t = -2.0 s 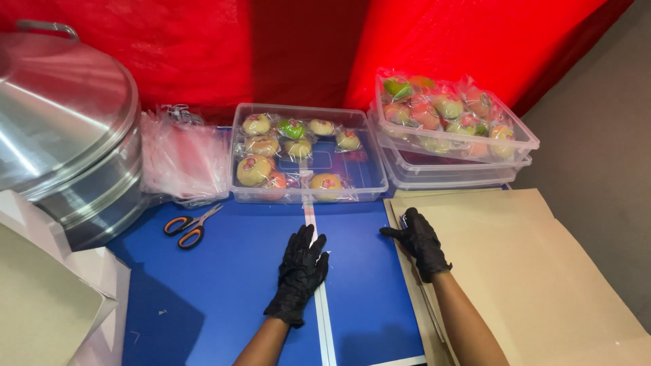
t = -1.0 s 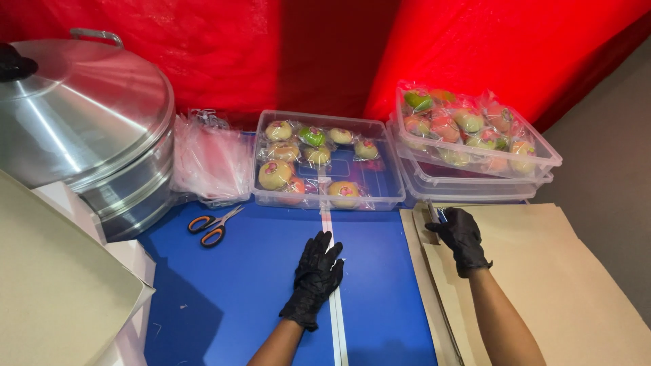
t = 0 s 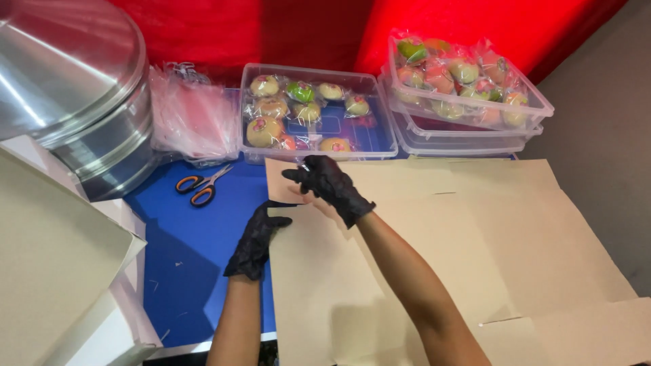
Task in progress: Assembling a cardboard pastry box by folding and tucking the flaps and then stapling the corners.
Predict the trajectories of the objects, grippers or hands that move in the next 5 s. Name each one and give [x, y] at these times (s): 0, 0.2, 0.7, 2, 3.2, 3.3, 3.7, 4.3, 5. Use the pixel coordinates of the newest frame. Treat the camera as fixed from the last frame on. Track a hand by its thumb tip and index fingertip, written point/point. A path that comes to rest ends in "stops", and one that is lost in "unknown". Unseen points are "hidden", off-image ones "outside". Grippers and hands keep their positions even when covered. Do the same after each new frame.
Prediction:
brown cardboard box blank with white underside: [392, 269] [342, 268] [343, 274] [346, 277] [334, 282] [329, 277] [331, 278] [333, 305] [309, 207]
metal stapler: [304, 167] [363, 188] hidden [489, 231] stops
left hand: [302, 217]/[284, 195] [263, 204]/[256, 187] [253, 207]/[250, 193] [253, 209]/[235, 185] [244, 214]/[233, 196] [297, 233]/[290, 209] [245, 254]/[231, 227] [231, 269]/[208, 249] [243, 170]/[232, 142]
right hand: [299, 162]/[309, 166] [352, 202]/[365, 182] [460, 209]/[482, 195] [285, 267]/[270, 233] [413, 206]/[438, 184] [363, 227]/[379, 198] [416, 236]/[443, 209] [417, 243]/[437, 232] [374, 171]/[396, 132]

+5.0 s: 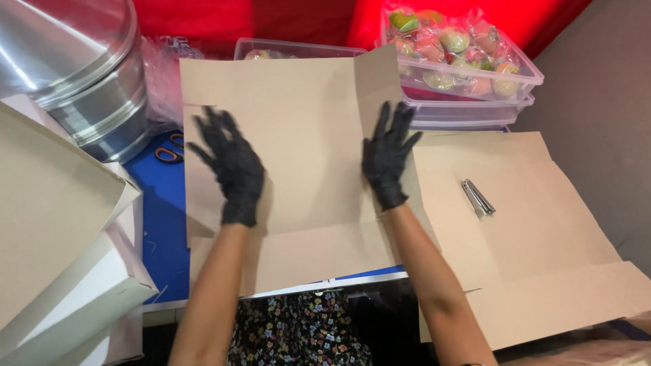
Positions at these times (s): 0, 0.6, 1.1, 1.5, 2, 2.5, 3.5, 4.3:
brown cardboard box blank with white underside: [300, 173] [295, 180] [293, 183] [293, 191] [300, 211] [308, 270] [303, 256] [302, 255]
left hand: [238, 141]/[225, 111] [306, 217]/[305, 189] [271, 225]/[273, 197] [293, 198]/[291, 171] [291, 229]/[287, 198] [287, 208]/[279, 177] [266, 177]/[258, 145] [275, 182]/[268, 153]
right hand: [367, 143]/[387, 103] [309, 215]/[323, 181] [301, 252]/[300, 215] [296, 194]/[299, 163] [295, 224]/[295, 194] [301, 193]/[312, 164] [346, 170]/[366, 146] [344, 168]/[351, 146]

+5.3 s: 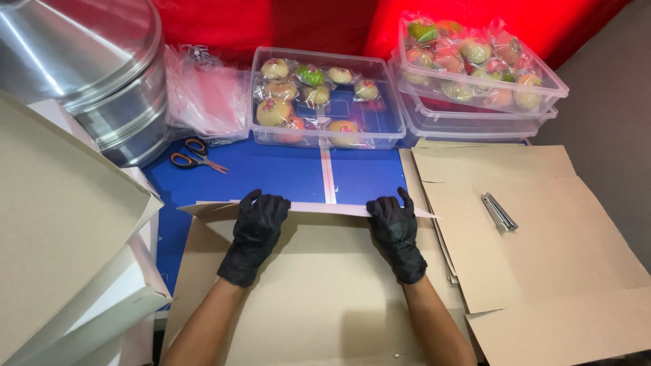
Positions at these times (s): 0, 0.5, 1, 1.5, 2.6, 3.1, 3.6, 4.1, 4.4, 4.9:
brown cardboard box blank with white underside: [315, 285] [310, 283] [304, 267] [308, 261] [320, 252] stops
left hand: [285, 207]/[280, 209] [272, 240]/[274, 219] [301, 194]/[294, 188] [307, 195]/[293, 169] [314, 199]/[310, 170] [263, 180]/[249, 157] [267, 179]/[249, 153] [263, 172]/[251, 151] [239, 180]/[227, 159] [298, 183]/[291, 158]
right hand: [364, 213]/[371, 208] [376, 245]/[359, 220] [363, 224]/[345, 190] [333, 202]/[336, 176] [300, 188]/[300, 167] [354, 177]/[377, 157] [348, 179]/[369, 157] [362, 174]/[378, 154] [373, 179]/[391, 161] [320, 186]/[330, 158]

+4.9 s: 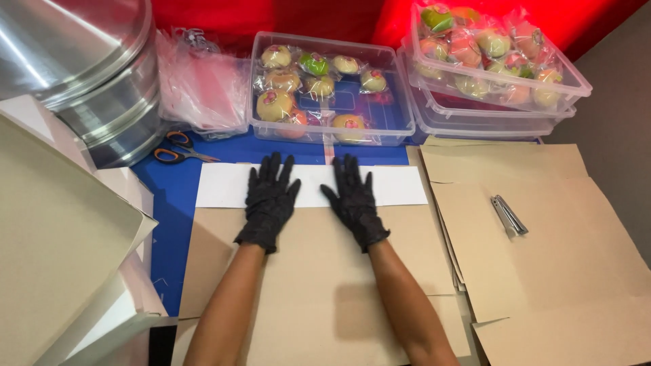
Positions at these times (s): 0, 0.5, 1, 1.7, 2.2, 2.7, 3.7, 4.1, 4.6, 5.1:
brown cardboard box blank with white underside: [317, 254] [314, 260] [312, 259] [325, 269] [365, 223] [354, 247] [346, 274] [337, 283] [325, 288] [332, 290]
left hand: [298, 183]/[292, 157] [231, 182]/[217, 158] [289, 190]/[282, 162] [311, 190]/[307, 173] [296, 140]/[281, 115] [283, 189]/[256, 146] [290, 170]/[284, 160] [249, 166]/[242, 151] [351, 230]/[359, 199] [332, 203]/[331, 178]
right hand: [323, 188]/[334, 158] [375, 185]/[394, 165] [350, 185]/[366, 161] [405, 230]/[439, 200] [495, 142]/[522, 126] [372, 120]/[374, 111] [349, 161]/[347, 146] [337, 221]/[343, 216] [322, 256]/[319, 236] [396, 194]/[416, 170]

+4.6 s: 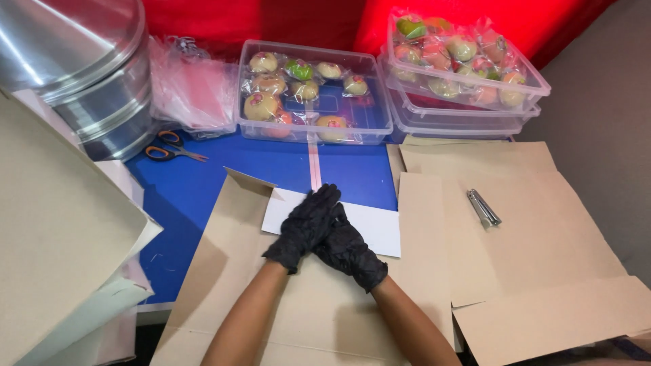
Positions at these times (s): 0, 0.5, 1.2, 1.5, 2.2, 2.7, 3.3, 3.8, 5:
brown cardboard box blank with white underside: [310, 280] [317, 282] [298, 276] [303, 280] [309, 276] [304, 276] [305, 273] [313, 277] [318, 254]
left hand: [335, 224]/[342, 194] [316, 198]/[316, 175] [341, 201]/[343, 175] [353, 205]/[350, 181] [368, 216]/[380, 199] [373, 222]/[381, 201] [322, 190]/[317, 170] [312, 207]/[304, 179] [303, 160]/[296, 143]
right hand: [306, 248]/[304, 230] [377, 189]/[396, 167] [344, 209]/[345, 195] [354, 237]/[356, 221] [364, 234]/[372, 212] [356, 218]/[359, 202] [332, 198]/[335, 175] [342, 191]/[345, 168] [384, 177]/[392, 167]

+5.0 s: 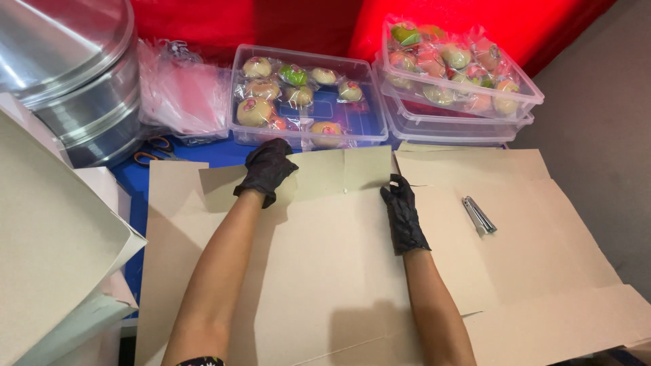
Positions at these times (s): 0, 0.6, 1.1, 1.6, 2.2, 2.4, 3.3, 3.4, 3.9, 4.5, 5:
brown cardboard box blank with white underside: [310, 264] [303, 261] [303, 265] [301, 245] [319, 276] [326, 283] [339, 272] [337, 275] [332, 260] [334, 257] [321, 245]
left hand: [295, 167]/[288, 150] [297, 167]/[301, 150] [326, 153]/[325, 164] [295, 124]/[284, 102] [238, 190]/[242, 158] [260, 194]/[251, 155] [274, 186]/[265, 161] [282, 185]/[268, 158] [274, 164]/[268, 151] [268, 183]/[267, 143] [335, 194]/[340, 163]
right hand: [377, 185]/[386, 175] [371, 178]/[366, 166] [345, 174]/[350, 146] [389, 196]/[392, 171] [360, 176]/[338, 155] [349, 210]/[329, 182] [264, 219]/[263, 207] [267, 216]/[266, 204] [266, 198]/[266, 185] [296, 197]/[289, 182] [349, 165]/[351, 132]

